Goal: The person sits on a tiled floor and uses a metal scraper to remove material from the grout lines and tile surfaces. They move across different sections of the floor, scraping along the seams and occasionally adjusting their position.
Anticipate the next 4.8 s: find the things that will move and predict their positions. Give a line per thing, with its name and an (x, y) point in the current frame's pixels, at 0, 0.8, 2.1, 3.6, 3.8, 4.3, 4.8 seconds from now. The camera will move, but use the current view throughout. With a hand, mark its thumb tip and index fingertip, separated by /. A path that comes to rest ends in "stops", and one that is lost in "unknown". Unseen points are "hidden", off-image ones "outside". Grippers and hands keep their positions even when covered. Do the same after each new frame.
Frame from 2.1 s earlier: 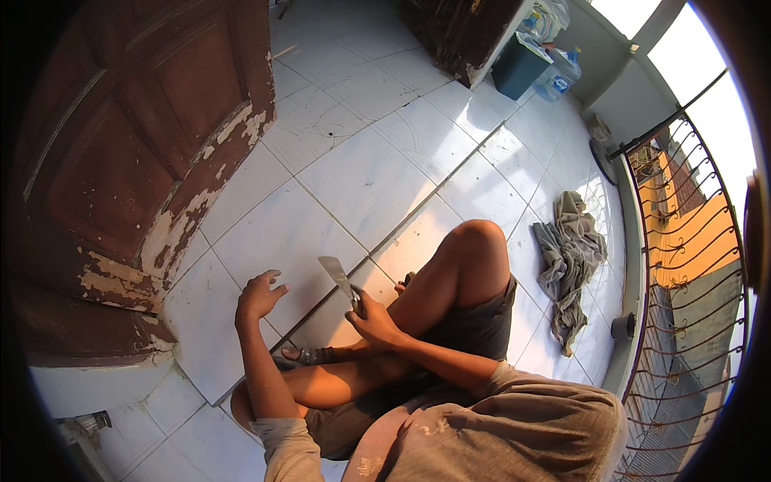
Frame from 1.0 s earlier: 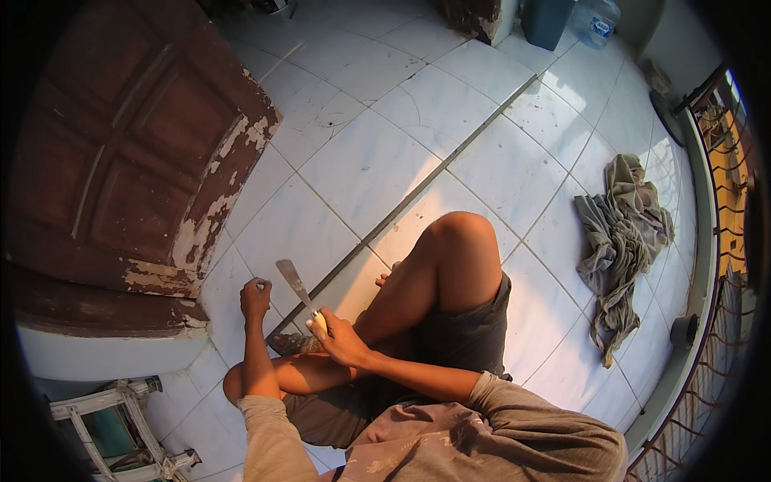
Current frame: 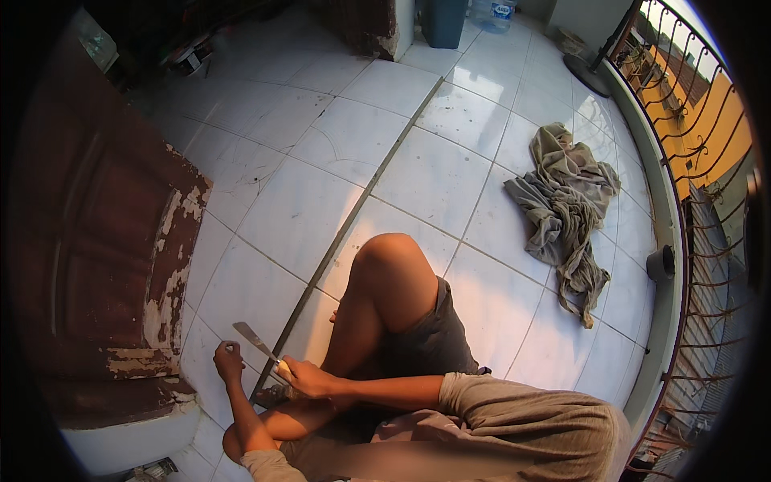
metal scraper: (263, 347) (403, 232) (462, 233) (462, 168) (473, 165) (474, 158) (437, 161)
left hand: (233, 345)/(233, 347) (281, 340)/(267, 316) (295, 299)/(285, 279) unknown
right hand: (275, 369)/(286, 370) (407, 277)/(406, 278) (461, 263)/(465, 237) (475, 172)/(475, 173) (482, 169)/(483, 169) (483, 168)/(485, 168) (451, 173)/(450, 173)

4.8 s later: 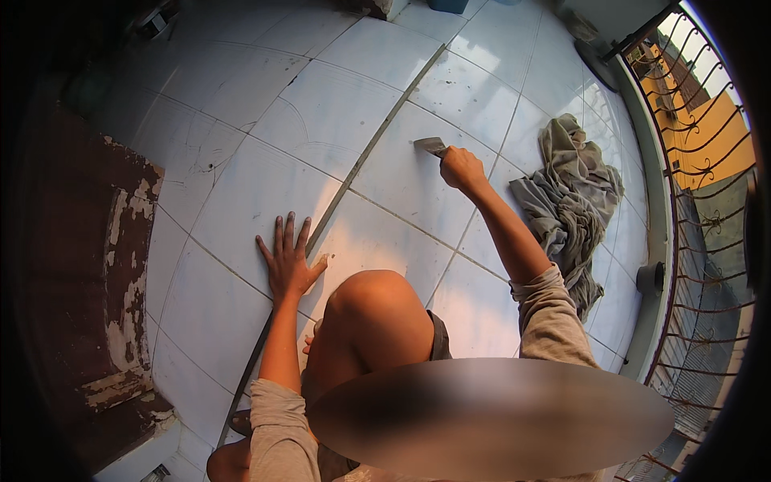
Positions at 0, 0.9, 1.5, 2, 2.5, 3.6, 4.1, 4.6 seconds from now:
metal scraper: (436, 149) (413, 147) (407, 155) (376, 128) (379, 114) (325, 158) stops
left hand: (323, 261)/(306, 219) (348, 248)/(323, 211) (332, 256)/(312, 213) (331, 262)/(311, 217) (337, 260)/(316, 216) unknown
right hand: (452, 167)/(450, 165) (433, 142)/(434, 142) (417, 158)/(421, 160) (389, 131)/(390, 128) (392, 125)/(392, 123) (347, 167)/(349, 170) stops

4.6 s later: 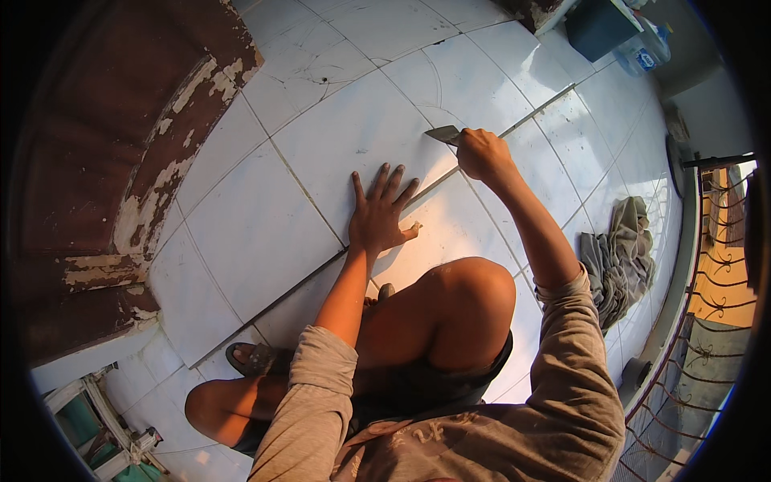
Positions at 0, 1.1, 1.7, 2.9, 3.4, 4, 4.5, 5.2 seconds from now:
metal scraper: (451, 136) (426, 150) (478, 226) (413, 235) (412, 239) (406, 252) (405, 246) (495, 293)
left hand: (415, 229)/(416, 180) (346, 225)/(329, 197) (341, 224)/(329, 195) (344, 224)/(328, 197) (345, 225)/(328, 198) (347, 226)/(328, 198) (342, 227)/(326, 198) (326, 216)/(316, 194)
right hand: (470, 153)/(467, 155) (443, 153)/(440, 153) (499, 233)/(482, 211) (421, 227)/(454, 225) (416, 235)/(449, 229) (415, 237)/(446, 231) (413, 235)/(442, 227) (487, 310)/(493, 310)

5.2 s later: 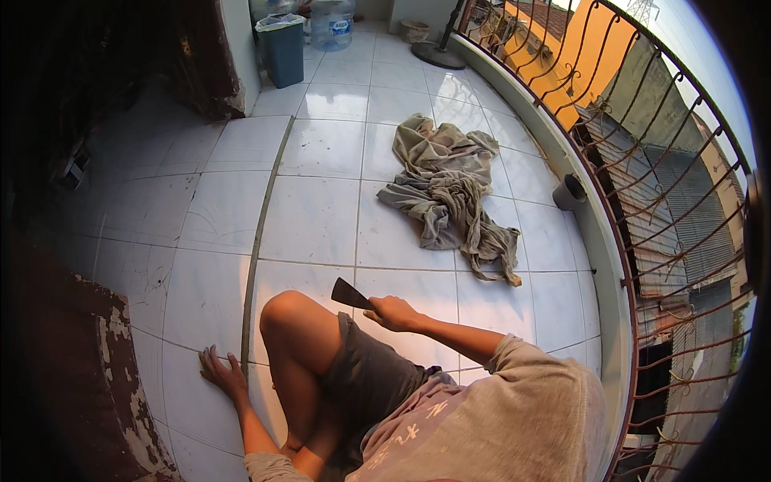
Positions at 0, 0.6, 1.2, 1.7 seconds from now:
metal scraper: (358, 299) (400, 324) (445, 302) (390, 272)
left hand: (228, 356)/(213, 349) (205, 417)/(201, 415) (344, 358)/(340, 350) (404, 394)/(401, 386)
right hand: (364, 314)/(374, 308) (394, 344)/(398, 338) (441, 332)/(447, 333) (402, 296)/(409, 295)

